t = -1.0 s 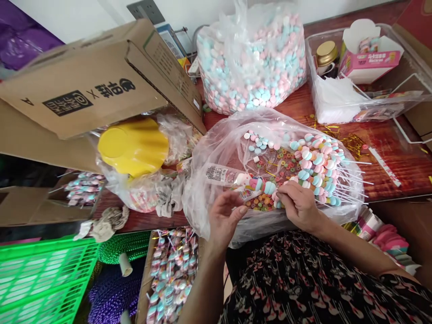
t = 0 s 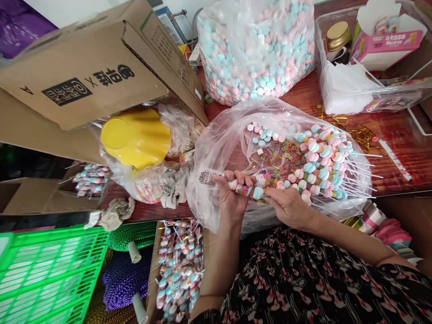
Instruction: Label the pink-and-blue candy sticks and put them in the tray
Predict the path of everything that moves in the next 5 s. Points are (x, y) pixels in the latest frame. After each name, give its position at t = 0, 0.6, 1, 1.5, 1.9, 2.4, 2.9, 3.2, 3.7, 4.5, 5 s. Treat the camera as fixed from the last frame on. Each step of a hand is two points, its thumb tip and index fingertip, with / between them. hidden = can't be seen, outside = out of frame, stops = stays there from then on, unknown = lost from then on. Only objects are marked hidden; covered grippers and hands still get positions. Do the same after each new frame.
pink-and-blue candy stick with blue base: (246, 190) (243, 189) (238, 190) (237, 188) (235, 195) (233, 198) (232, 197) (231, 199) (232, 197) (235, 191) (239, 189)
clear printed candy wrapper: (219, 180) (216, 185) (214, 180) (214, 185) (211, 188) (210, 190) (212, 189) (209, 192) (211, 191) (213, 189) (218, 186)
left hand: (215, 178)/(234, 186) (211, 182)/(233, 187) (196, 177)/(227, 187) (199, 176)/(220, 174) (191, 180)/(215, 188) (187, 183)/(215, 192) (190, 180)/(214, 181) (185, 184)/(211, 189) (192, 184)/(219, 188) (209, 188)/(228, 175) (219, 179)/(234, 183)
right hand: (268, 199)/(264, 202) (264, 193)/(262, 198) (259, 196)/(264, 204) (263, 192)/(257, 194) (257, 200)/(255, 203) (254, 202)/(257, 206) (259, 201)/(251, 202) (256, 203)/(251, 205) (253, 202)/(249, 203) (256, 197)/(255, 200) (263, 192)/(258, 193)

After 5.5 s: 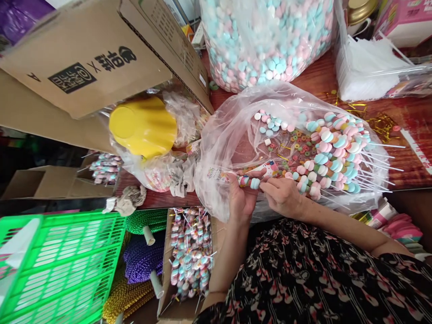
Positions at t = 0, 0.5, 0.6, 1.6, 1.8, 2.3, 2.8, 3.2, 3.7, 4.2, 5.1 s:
clear printed candy wrapper: (225, 176) (229, 180) (229, 179) (228, 182) (228, 183) (229, 183) (229, 179) (230, 182) (229, 184) (233, 176) (236, 182)
left hand: (226, 170)/(247, 175) (231, 169)/(238, 173) (230, 170)/(238, 173) (220, 173)/(231, 179) (219, 171)/(232, 178) (222, 174)/(238, 179) (229, 176)/(250, 176) (227, 169)/(238, 182) (218, 171)/(236, 180) (226, 169)/(243, 173) (227, 173)/(244, 176)
right hand: (264, 188)/(262, 191) (266, 188)/(263, 192) (266, 188)/(263, 192) (262, 194)/(256, 194) (260, 198)/(257, 200) (259, 192)/(253, 196) (260, 187)/(255, 191) (260, 190)/(257, 195) (260, 196)/(258, 199) (264, 183)/(261, 188) (264, 186)/(263, 189)

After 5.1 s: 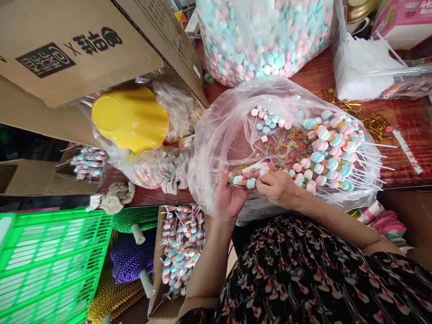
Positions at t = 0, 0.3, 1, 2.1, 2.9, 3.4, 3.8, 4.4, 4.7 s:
pink-and-blue candy stick with blue base: (240, 181) (239, 181) (236, 178) (235, 183) (234, 182) (234, 180) (229, 176) (232, 171) (239, 171)
clear printed candy wrapper: (231, 179) (233, 180) (232, 177) (229, 181) (229, 181) (232, 180) (229, 176) (232, 171) (239, 171)
left hand: (222, 170)/(239, 173) (227, 171)/(243, 175) (239, 171)/(247, 179) (218, 173)/(233, 178) (217, 173)/(235, 179) (231, 173)/(246, 177) (250, 177)/(256, 176) (253, 182)/(252, 180) (259, 184)/(264, 186)
right hand: (260, 184)/(259, 186) (262, 185)/(260, 188) (257, 187)/(254, 191) (256, 193)/(252, 195) (259, 189)/(257, 193) (259, 187)/(255, 191) (259, 185)/(261, 193) (257, 190)/(257, 183) (263, 179)/(262, 185)

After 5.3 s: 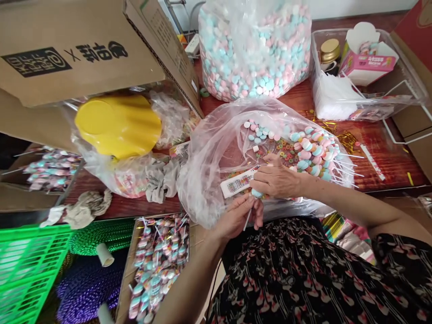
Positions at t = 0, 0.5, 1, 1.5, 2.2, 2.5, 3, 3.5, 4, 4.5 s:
pink-and-blue candy stick with blue base: (259, 186) (264, 198) (242, 159) (247, 156) (256, 174) (255, 175) (253, 166) (293, 218) (289, 242) (228, 157)
clear printed candy wrapper: (259, 186) (264, 198) (242, 157) (247, 154) (256, 174) (255, 175) (253, 164) (295, 218) (292, 244) (226, 157)
left hand: (256, 198)/(256, 210) (251, 207)/(259, 202) (239, 179)/(239, 188) (246, 176)/(249, 180) (263, 179)/(260, 189) (259, 180)/(256, 191) (249, 184)/(251, 192) (270, 221)/(267, 227) (265, 231)/(258, 233) (257, 170)/(260, 174)
right hand: (259, 186)/(255, 187) (263, 209)/(265, 204) (269, 152)/(265, 150) (276, 160)/(272, 160) (263, 178)/(249, 180) (264, 180)/(246, 169) (259, 186)/(255, 180) (274, 216)/(277, 215) (269, 227)/(269, 222) (252, 160)/(252, 164)

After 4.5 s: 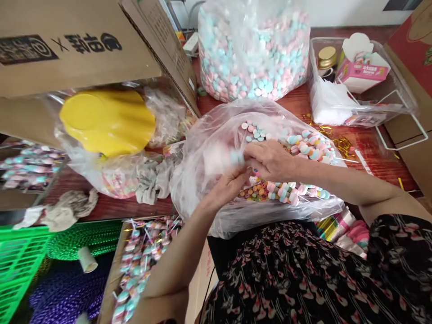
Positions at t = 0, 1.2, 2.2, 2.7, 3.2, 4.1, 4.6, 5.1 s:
pink-and-blue candy stick with pink tip: hidden (285, 191) (285, 191) (285, 191) (278, 180) (275, 176) (277, 179) (273, 188)
clear printed candy wrapper: (235, 186) (235, 186) (242, 178) stops
left hand: (255, 174)/(257, 177) (217, 214)/(219, 200) (243, 181)/(243, 184) (242, 183)/(244, 183) (241, 182)/(241, 185) stops
right hand: (249, 163)/(249, 167) (244, 209)/(242, 210) (301, 203)/(299, 199) (310, 200)/(307, 201) (298, 188)/(294, 189) (300, 184)/(295, 184) (300, 187)/(294, 185) (303, 193)/(293, 191)

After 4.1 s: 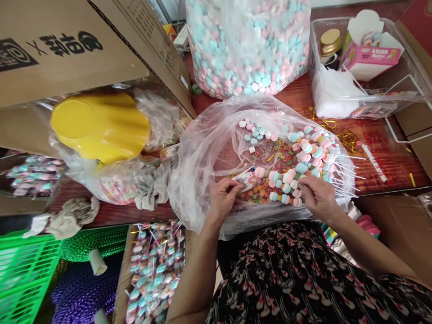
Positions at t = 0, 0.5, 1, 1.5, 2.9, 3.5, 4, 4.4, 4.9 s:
pink-and-blue candy stick with pink tip: (275, 176) (277, 180) (274, 189) (276, 173) (237, 159) (248, 150) (273, 172) (266, 172) (269, 182)
left hand: (242, 185)/(241, 187) (242, 184)/(240, 186) (242, 184)/(240, 187) (243, 183)/(246, 182) (255, 178)/(257, 180) (240, 182)/(241, 179) (235, 186)/(238, 184) (236, 187)/(239, 183) (237, 188)/(241, 182)
right hand: (302, 186)/(296, 185) (302, 188)/(296, 186) (305, 194)/(294, 192) (305, 182)/(299, 181) (269, 170)/(268, 174) (269, 169)/(269, 173) (298, 179)/(297, 183) (292, 180)/(289, 182) (297, 183)/(291, 187)

